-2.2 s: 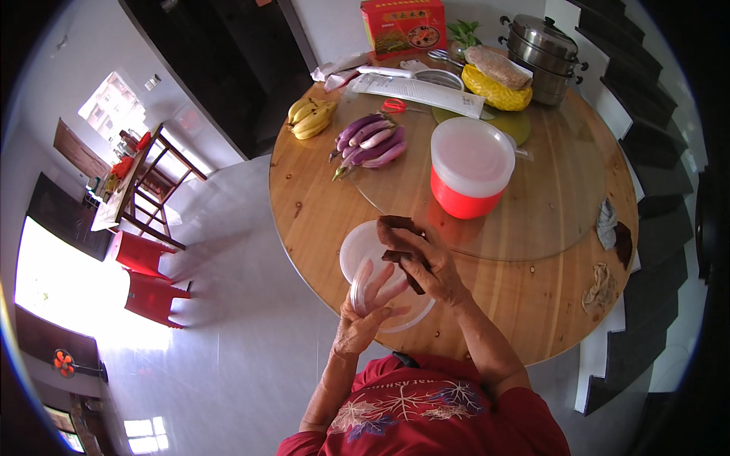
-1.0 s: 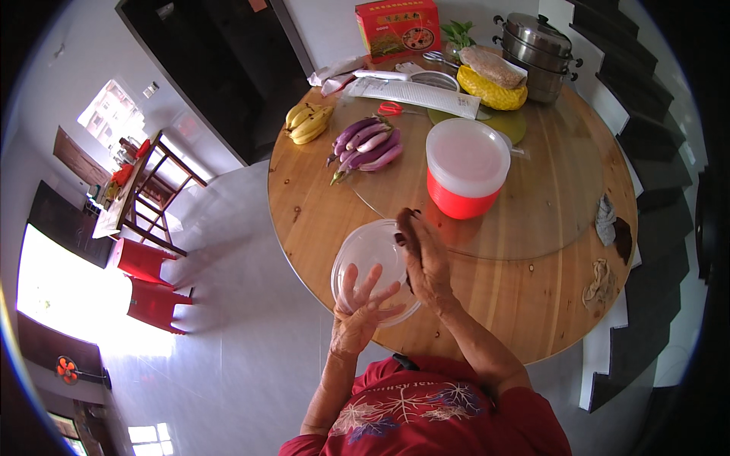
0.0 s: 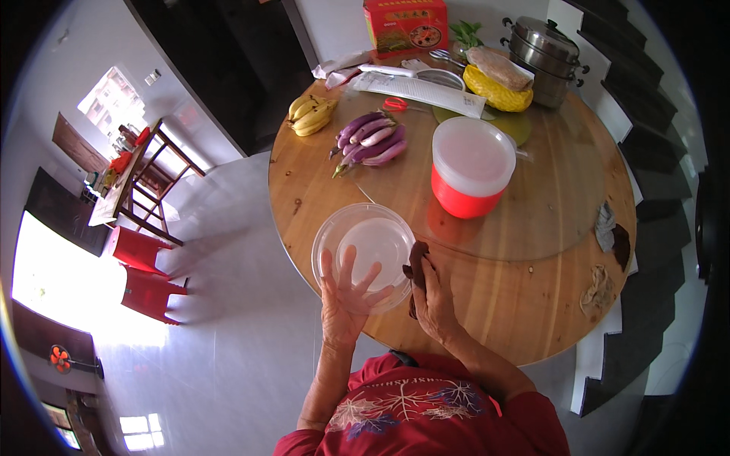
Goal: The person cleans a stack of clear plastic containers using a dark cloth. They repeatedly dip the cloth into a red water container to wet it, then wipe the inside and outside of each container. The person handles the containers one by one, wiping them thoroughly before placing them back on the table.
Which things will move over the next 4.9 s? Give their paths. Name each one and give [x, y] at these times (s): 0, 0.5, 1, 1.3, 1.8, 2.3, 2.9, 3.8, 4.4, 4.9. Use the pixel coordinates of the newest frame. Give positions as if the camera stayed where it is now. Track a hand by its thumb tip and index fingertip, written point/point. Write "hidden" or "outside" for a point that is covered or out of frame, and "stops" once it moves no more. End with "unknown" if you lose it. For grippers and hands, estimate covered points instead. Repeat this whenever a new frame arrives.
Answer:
dark brown cloth: [416, 269] [376, 283] [377, 239] [356, 303] [401, 254] [347, 294] [393, 269] [420, 286] [456, 283] [453, 286]
clear round plastic lid: [364, 259] [371, 261] [399, 287] [384, 278] [385, 287] [381, 281] [362, 281] [363, 289] [371, 252] [376, 253]
left hand: [325, 280]/[327, 250] [327, 281]/[333, 253] [340, 288]/[365, 264] [316, 293]/[353, 262] [350, 295]/[358, 265] [321, 296]/[353, 265] [324, 301]/[335, 270] [319, 297]/[331, 273] [388, 273]/[391, 249] [399, 284]/[400, 261]
right hand: [416, 277]/[421, 255] [385, 307]/[375, 288] [378, 262]/[369, 242] [362, 333]/[347, 315] [392, 236]/[391, 225] [350, 321]/[339, 300] [386, 286]/[388, 262] [417, 302]/[410, 286] [448, 293]/[453, 277] [446, 299]/[452, 281]

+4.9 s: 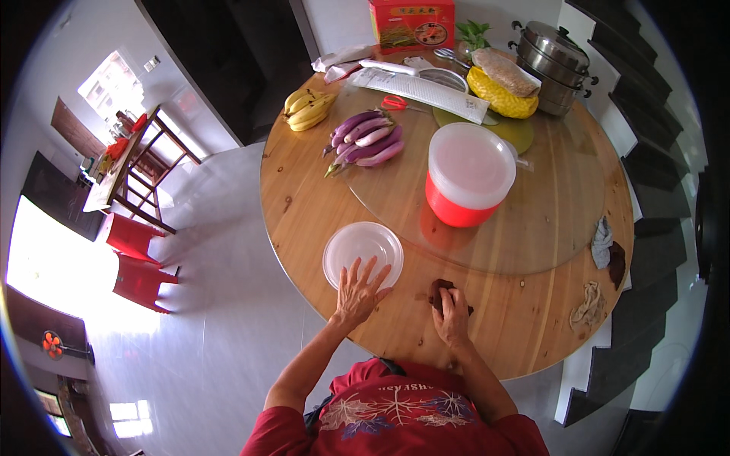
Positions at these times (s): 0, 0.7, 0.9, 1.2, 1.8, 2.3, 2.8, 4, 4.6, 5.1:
dark brown cloth: [443, 294] [442, 297] [441, 296] [440, 297] [440, 295] [440, 295] [458, 272] [344, 285] [337, 316] [364, 263]
clear round plastic lid: [472, 161] [472, 161] [472, 161] [472, 162] [477, 157] [452, 137] [371, 270] [378, 301] [366, 305] [368, 308]
left hand: [387, 290]/[389, 267] [426, 234]/[433, 203] [445, 206]/[457, 189] [451, 201]/[457, 190] [462, 185]/[467, 178] [428, 167]/[429, 158] [361, 277]/[356, 254] [376, 324]/[367, 291] [302, 311]/[343, 274] [340, 310]/[350, 278]
right hand: [434, 307]/[441, 290] [431, 307]/[439, 294] [429, 308]/[438, 293] [428, 308]/[437, 293] [429, 307]/[437, 292] [429, 305]/[437, 292] [446, 276]/[450, 265] [358, 306]/[349, 279] [349, 339]/[331, 320] [365, 281]/[357, 258]

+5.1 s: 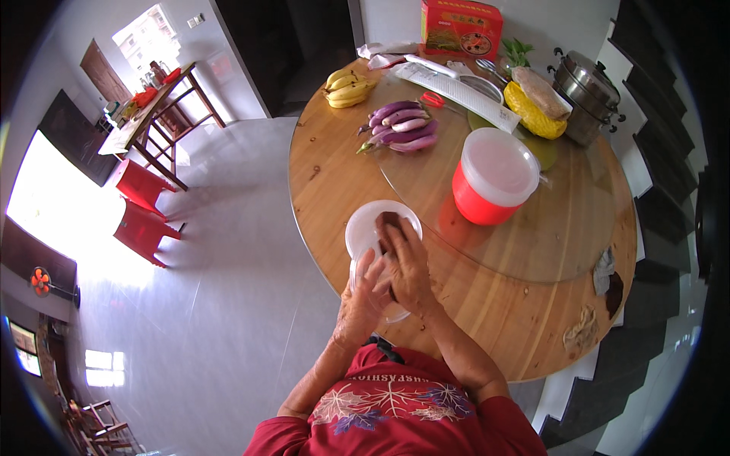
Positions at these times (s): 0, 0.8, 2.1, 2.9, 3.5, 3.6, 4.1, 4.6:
dark brown cloth: [389, 234] [415, 241] [368, 230] [357, 244] [408, 242] [411, 258] [390, 227] [388, 233]
clear round plastic lid: [386, 277] [402, 287] [386, 264] [378, 256] [377, 255] [371, 252] [377, 254] [389, 264]
left hand: [358, 275]/[370, 249] [367, 301]/[387, 269] [377, 302]/[367, 255] [338, 272]/[345, 240] [353, 271]/[345, 237] [346, 266]/[337, 234] [346, 265]/[345, 234] [349, 267]/[363, 244]
right hand: [387, 252]/[384, 227] [407, 250]/[403, 230] [366, 260]/[370, 227] [361, 282]/[357, 246] [401, 242]/[410, 219] [404, 260]/[414, 236] [386, 262]/[387, 231] [384, 235]/[385, 211]

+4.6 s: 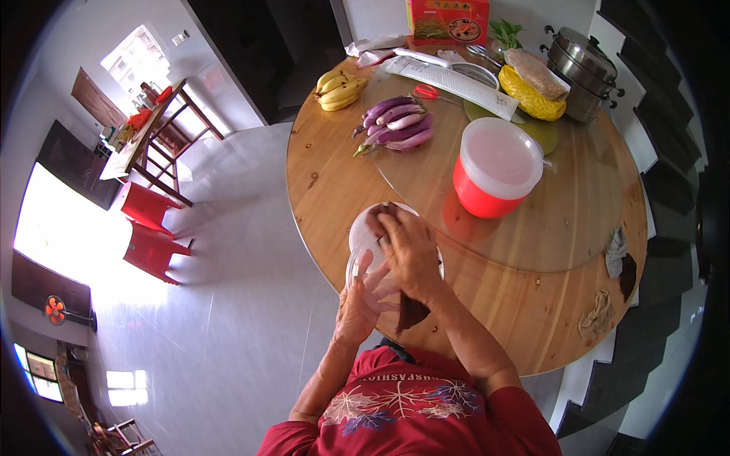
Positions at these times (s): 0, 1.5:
right hand: [386, 241]/[385, 217] [395, 268]/[395, 245]

